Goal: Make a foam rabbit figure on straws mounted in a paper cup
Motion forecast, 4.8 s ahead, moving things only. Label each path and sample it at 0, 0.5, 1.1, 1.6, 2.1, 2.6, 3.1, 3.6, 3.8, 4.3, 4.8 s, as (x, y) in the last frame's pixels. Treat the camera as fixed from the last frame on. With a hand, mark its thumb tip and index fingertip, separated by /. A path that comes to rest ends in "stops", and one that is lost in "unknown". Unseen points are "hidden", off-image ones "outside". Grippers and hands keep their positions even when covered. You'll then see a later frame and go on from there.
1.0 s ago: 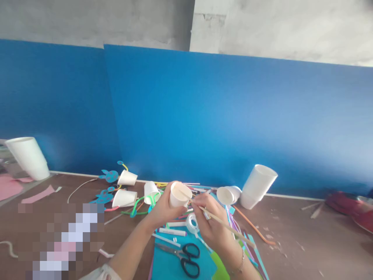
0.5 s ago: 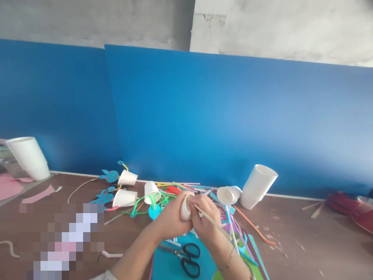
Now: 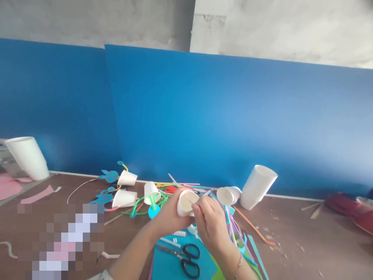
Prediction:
white paper cup: (187, 204) (200, 227) (204, 229) (202, 226) (202, 222) (200, 221) (198, 220) stops
thin wooden stick: (186, 196) (200, 221) (245, 188) (211, 201) (210, 202) (205, 204) (203, 198) (198, 200) (200, 199) (203, 200) (202, 203)
left hand: (198, 217)/(192, 194) (203, 264)/(208, 215) (204, 265)/(202, 213) (207, 244)/(197, 213) (208, 247)/(201, 207) (202, 244)/(196, 212) (205, 241)/(201, 206) (204, 235)/(200, 207) (204, 235)/(199, 209) (204, 240)/(198, 211) (205, 240)/(200, 210)
right hand: (197, 209)/(196, 220) (196, 192)/(197, 205) (241, 180)/(241, 190) (202, 209)/(199, 205) (204, 207)/(204, 210) (203, 208)/(202, 217) (206, 208)/(203, 210) (205, 210)/(202, 207) (204, 208)/(201, 211) (205, 211)/(204, 212) (205, 210)/(205, 212)

